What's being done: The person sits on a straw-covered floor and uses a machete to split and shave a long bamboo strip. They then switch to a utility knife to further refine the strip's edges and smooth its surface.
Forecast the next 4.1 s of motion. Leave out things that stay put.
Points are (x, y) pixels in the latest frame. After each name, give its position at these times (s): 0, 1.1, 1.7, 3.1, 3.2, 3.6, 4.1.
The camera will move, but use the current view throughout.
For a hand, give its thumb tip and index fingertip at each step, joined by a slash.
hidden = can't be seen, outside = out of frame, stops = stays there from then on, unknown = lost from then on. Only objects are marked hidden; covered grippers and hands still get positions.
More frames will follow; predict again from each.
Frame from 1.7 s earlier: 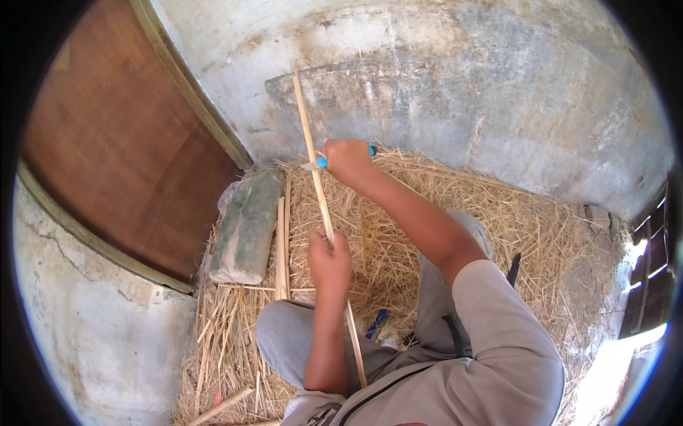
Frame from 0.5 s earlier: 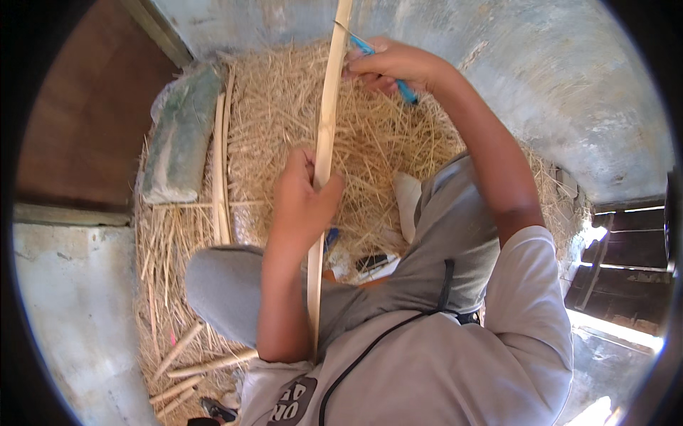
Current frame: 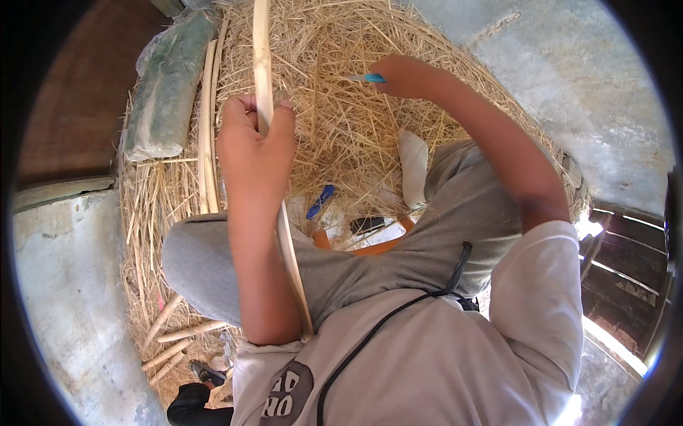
long bamboo strip: (265, 112) (325, 81) (309, 80) (354, 99) (355, 98) (367, 102) (389, 114)
light blue utility knife: (378, 78) (383, 107) stops
black machete: hidden (473, 191) (273, 49) outside (342, 30) (358, 42) outside
left hand: (286, 105)/(272, 114) (347, 81)/(333, 99) (340, 80)/(325, 103) (365, 144)/(349, 155) (366, 148)/(349, 157) (374, 162)/(355, 166) (396, 167)/(376, 172)
right hand: (375, 90)/(381, 81) (468, 200)/(468, 207) (360, 56)/(375, 54) (408, 14)/(415, 16) (411, 13)/(415, 9) (417, 19)/(423, 16) (462, 7)/(464, 10)

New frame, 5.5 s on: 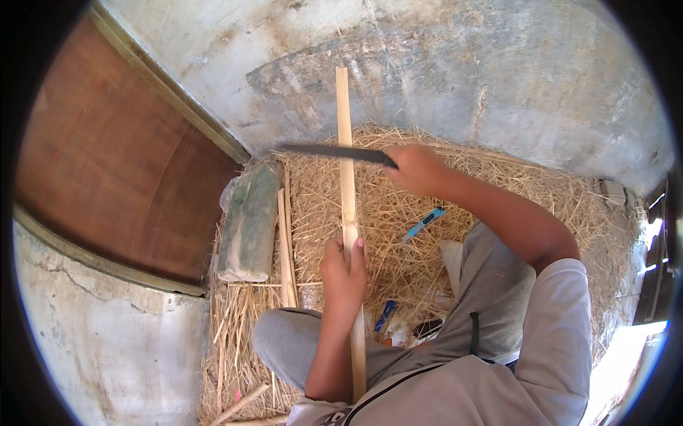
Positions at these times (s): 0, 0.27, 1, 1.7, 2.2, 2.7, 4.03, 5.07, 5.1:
long bamboo strip: (350, 226) (342, 229) (330, 230) (335, 220) (336, 218) (352, 232) (273, 276) (311, 174) (311, 177)
black machete: (347, 153) (322, 217) (318, 213) (315, 238) (318, 247) (359, 184) (341, 211) (366, 198) (368, 197)
left hand: (359, 242)/(354, 249) (352, 241)/(347, 250) (344, 238)/(343, 246) (349, 247)/(349, 250) (352, 243)/(352, 247) (368, 244)/(359, 244) (164, 328)/(211, 315) (210, 116)/(239, 160) (215, 120)/(245, 163)
right hand: (386, 169)/(395, 164) (371, 217)/(375, 206) (364, 230)/(371, 224) (364, 232)/(365, 220) (362, 232)/(361, 220) (341, 201)/(358, 210) (348, 232)/(362, 241) (377, 213)/(377, 236) (373, 217)/(375, 240)

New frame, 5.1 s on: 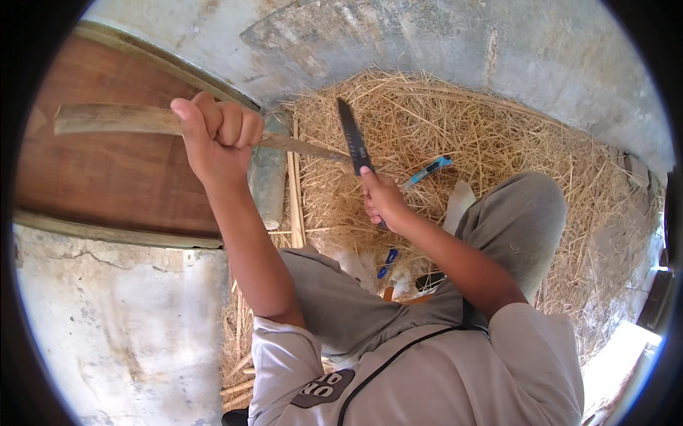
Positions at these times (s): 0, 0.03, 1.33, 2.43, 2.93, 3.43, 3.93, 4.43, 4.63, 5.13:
long bamboo strip: (267, 141) (266, 145) (232, 217) (248, 204) (250, 196) (231, 173) (236, 181) (219, 230) (240, 207) (239, 190)
black machete: (356, 149) (360, 147) (342, 168) (344, 142) (346, 147) (362, 133) (413, 85) (427, 125) (403, 126) (334, 153)
left hand: (161, 116)/(202, 140) (164, 119)/(206, 142) (160, 253)/(199, 212) (175, 242)/(212, 210) (206, 212)/(248, 190) (143, 170)/(185, 154) (151, 192)/(201, 158) (137, 281)/(170, 255) (165, 242)/(203, 212) (166, 236)/(202, 192)
right hand: (368, 164)/(369, 187) (365, 168)/(368, 191) (361, 194)/(364, 215) (359, 177)/(366, 192) (353, 173)/(367, 192) (373, 162)/(376, 184) (396, 136)/(378, 152) (428, 138)/(424, 159) (407, 144)/(407, 164) (352, 177)/(354, 197)

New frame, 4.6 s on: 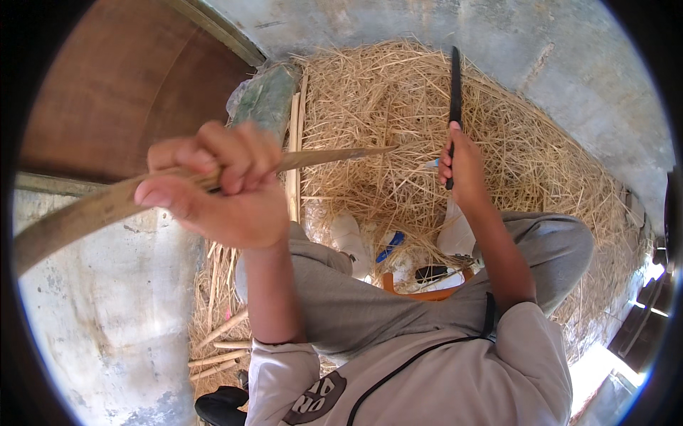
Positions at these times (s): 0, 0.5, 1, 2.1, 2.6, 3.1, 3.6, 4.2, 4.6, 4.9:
long bamboo strip: (275, 163) (268, 135) (287, 132) (287, 129) (360, 120) (350, 120) (288, 121) (305, 129) (340, 113) (314, 109)
black machete: (456, 104) (376, 114) (529, 77) (528, 99) (505, 61) (511, 65) (480, 60) (451, 74) (491, 61) (533, 73)
left hand: (130, 217)/(205, 163) (133, 203)/(204, 131) (99, 222)/(192, 119) (117, 175)/(208, 99) (233, 164)/(321, 102) (132, 191)/(262, 90) (148, 161)/(214, 103) (133, 179)/(239, 88) (154, 139)/(308, 48) (108, 121)/(249, 44)
right hand: (456, 125)/(450, 147) (394, 148)/(389, 172) (530, 109)/(505, 130) (469, 127)/(443, 149) (508, 88)/(486, 119) (518, 91)/(490, 121) (481, 93)/(463, 119) (466, 108)/(451, 145) (508, 98)/(479, 134) (533, 123)/(493, 143)

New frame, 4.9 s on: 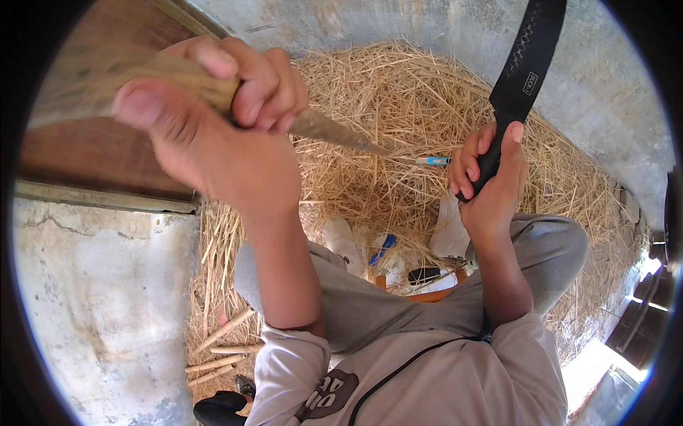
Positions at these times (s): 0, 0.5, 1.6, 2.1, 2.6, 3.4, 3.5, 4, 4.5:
long bamboo strip: (297, 119) (298, 123) (287, 125) (298, 100) (319, 84) (335, 84) (345, 76) (303, 85) (273, 104)
black machete: (523, 75) (506, 83) (387, 117) (387, 111) (379, 117) (574, 84) (418, 99) (421, 108) (420, 107)
left hand: (100, 135)/(233, 55) (114, 139)/(230, 64) (124, 155)/(212, 87) (143, 104)/(232, 58) (161, 76)/(267, 48) (193, 53)/(313, 51) (205, 39)/(320, 42) (186, 65)/(288, 57) (166, 97)/(264, 71)
right hand: (523, 126)/(482, 146) (486, 131)/(444, 150) (401, 153)/(400, 179) (397, 151)/(394, 178) (394, 149)/(397, 179) (517, 105)/(484, 124) (429, 142)/(416, 165) (432, 140)/(415, 162) (461, 127)/(427, 148)

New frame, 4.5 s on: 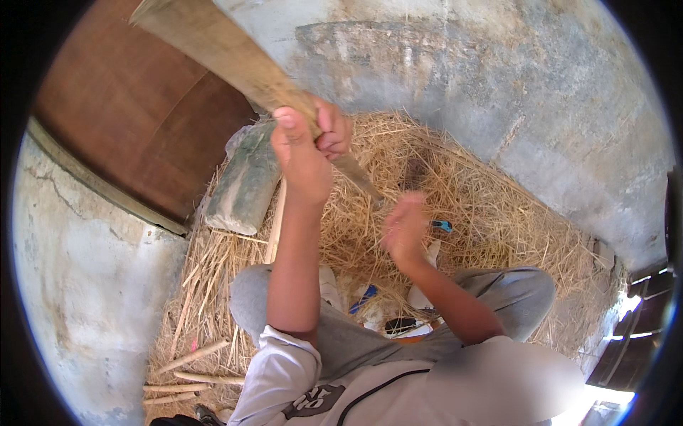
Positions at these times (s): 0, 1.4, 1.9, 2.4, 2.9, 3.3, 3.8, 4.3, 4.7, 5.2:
long bamboo strip: (329, 147) (263, 105) (316, 153) (318, 153) (302, 161) (306, 145) (302, 139) (297, 156) (284, 163) (301, 168)
black machete: (414, 170) (347, 185) (403, 159) (475, 147) (493, 117) (368, 175) (394, 179) (405, 137) (369, 191) (374, 211)
left hand: (264, 115)/(321, 123) (232, 113)/(288, 116) (237, 121)/(304, 121) (227, 128)/(295, 123) (207, 147)/(272, 149) (239, 138)/(303, 146) (274, 138)/(332, 143) (232, 150)/(298, 150) (228, 161)/(289, 161) (234, 169)/(316, 175)
right hand: (444, 187)/(416, 203) (423, 384)/(393, 324) (401, 204)/(405, 212) (443, 175)/(427, 193) (461, 165)/(437, 184) (376, 205)/(386, 229) (393, 192)/(398, 210) (418, 173)/(412, 203) (383, 205)/(390, 231) (386, 232)/(393, 250)

